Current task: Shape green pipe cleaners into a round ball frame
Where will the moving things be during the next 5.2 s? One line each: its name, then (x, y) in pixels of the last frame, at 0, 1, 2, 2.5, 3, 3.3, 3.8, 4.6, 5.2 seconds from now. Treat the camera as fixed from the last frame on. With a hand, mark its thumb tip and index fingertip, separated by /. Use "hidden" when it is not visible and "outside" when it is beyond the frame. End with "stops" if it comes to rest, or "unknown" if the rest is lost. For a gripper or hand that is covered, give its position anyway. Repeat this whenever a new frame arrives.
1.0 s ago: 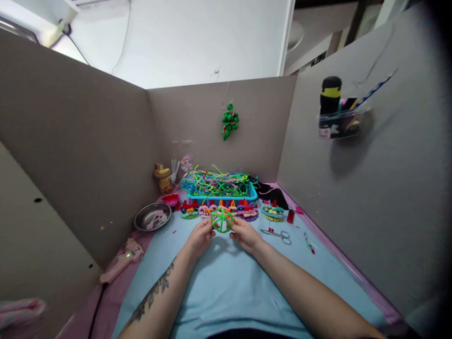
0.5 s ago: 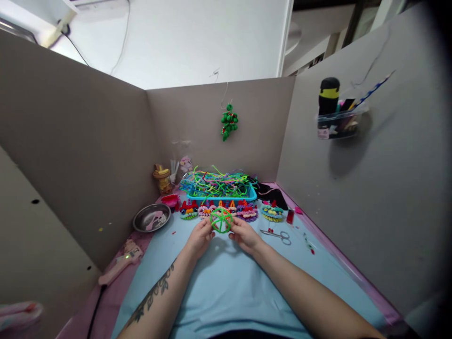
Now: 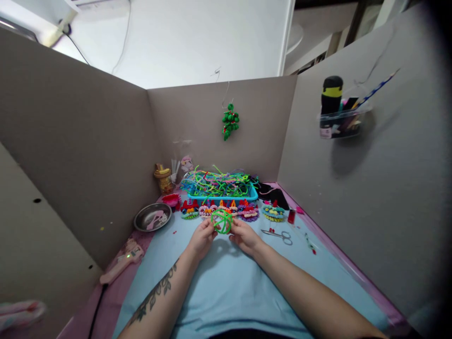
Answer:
green pipe cleaner ball frame: (222, 221) (222, 229) (224, 236) (225, 231) (221, 229) (222, 230) (224, 231) (224, 237) (226, 238)
left hand: (216, 224)/(217, 225) (209, 224)/(213, 227) (216, 227)/(215, 233) (217, 226)/(218, 230) (213, 222)/(215, 226) (214, 223)/(215, 228) (211, 220)/(215, 219) (223, 229)/(223, 234) (221, 233)/(223, 236)
right hand: (227, 225)/(226, 224) (230, 227)/(227, 229) (231, 226)/(231, 228) (233, 222)/(231, 223) (231, 224)/(231, 223) (229, 225)/(231, 227) (231, 221)/(231, 224) (227, 228)/(227, 233) (224, 232)/(226, 236)

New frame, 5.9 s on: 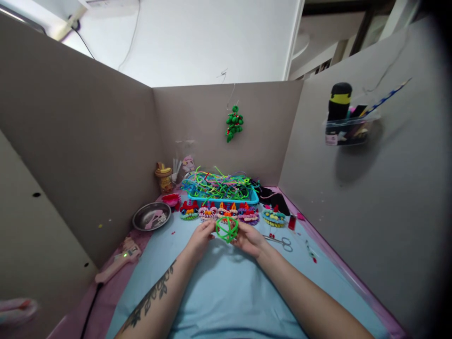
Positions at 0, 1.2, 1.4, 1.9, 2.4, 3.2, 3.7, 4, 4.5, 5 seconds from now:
left hand: (216, 224)/(219, 228) (214, 226)/(216, 221) (213, 226)/(215, 224) (215, 225)/(217, 224) (221, 232)/(215, 220) (217, 231)/(212, 218) (213, 225)/(209, 218) (214, 227)/(209, 219) (219, 233)/(215, 220) (221, 240)/(223, 229)
right hand: (234, 222)/(230, 222) (235, 220)/(229, 223) (230, 228)/(228, 225) (231, 228)/(230, 225) (232, 226)/(233, 230) (229, 227)/(228, 230) (225, 234)/(223, 232) (227, 234)/(225, 231) (234, 222)/(234, 221) (231, 228)/(228, 227)

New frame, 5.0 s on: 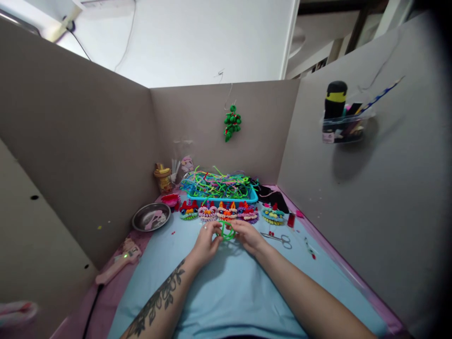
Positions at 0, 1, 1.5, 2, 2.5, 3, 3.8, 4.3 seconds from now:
green pipe cleaner ball frame: (227, 232) (221, 227) (221, 229) (219, 228) (220, 230) (223, 221) (221, 225) (215, 221)
left hand: (221, 239)/(222, 228) (215, 226)/(216, 226) (217, 230)/(216, 232) (213, 229)/(214, 227) (213, 228)/(217, 226) (215, 227)/(213, 218) (215, 229)/(213, 219) (211, 222)/(207, 215)
right hand: (230, 227)/(228, 226) (234, 221)/(231, 218) (228, 229)/(228, 234) (236, 218)/(230, 219) (230, 228)/(224, 225) (229, 224)/(227, 222) (227, 226)/(227, 226) (224, 232)/(220, 228)

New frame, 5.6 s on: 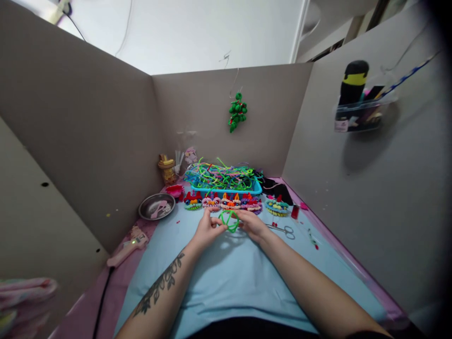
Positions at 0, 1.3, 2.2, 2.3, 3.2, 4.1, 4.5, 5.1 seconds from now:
green pipe cleaner ball frame: (229, 220) (230, 214) (222, 210) (222, 209) (225, 211) stops
left hand: (228, 227)/(219, 213) (224, 220)/(219, 210) (218, 215)/(218, 214) (220, 215)/(219, 215) (226, 219)/(220, 218) (220, 215)/(221, 219) (221, 216)/(220, 221) (216, 213)/(212, 210)
right hand: (234, 213)/(230, 213) (239, 208)/(236, 210) (229, 221)/(229, 219) (228, 222)/(227, 219) (232, 222)/(229, 225) (233, 222)/(227, 219) (232, 223)/(227, 221) (235, 220)/(231, 221)

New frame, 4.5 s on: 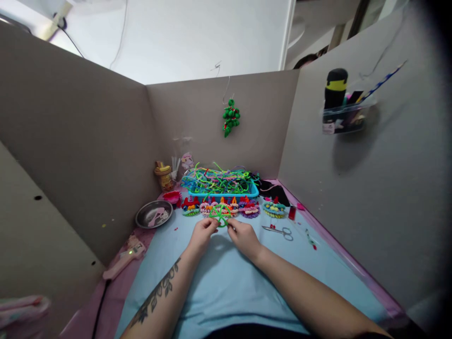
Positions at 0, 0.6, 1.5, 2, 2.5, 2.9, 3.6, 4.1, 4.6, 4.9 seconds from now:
green pipe cleaner ball frame: (221, 216) (224, 213) (224, 213) (224, 215) (223, 213) (224, 214) (218, 220) (213, 222) (216, 225) (217, 226)
pink hot glue gun: (126, 256) (126, 256) hidden hidden (113, 238) (134, 245) (134, 258) stops
left hand: (219, 221)/(219, 226) (214, 218)/(210, 215) unknown

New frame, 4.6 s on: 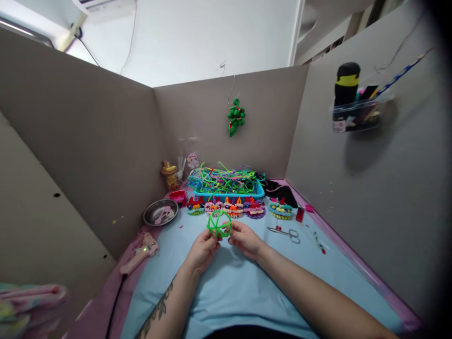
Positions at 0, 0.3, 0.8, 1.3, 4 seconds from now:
green pipe cleaner ball frame: (220, 224) (221, 225) (223, 227) (226, 230) (230, 224)
right hand: (228, 231)/(225, 230) (229, 230)/(228, 231) (234, 226)/(229, 225) (237, 232)/(229, 228) (240, 224)/(239, 222)

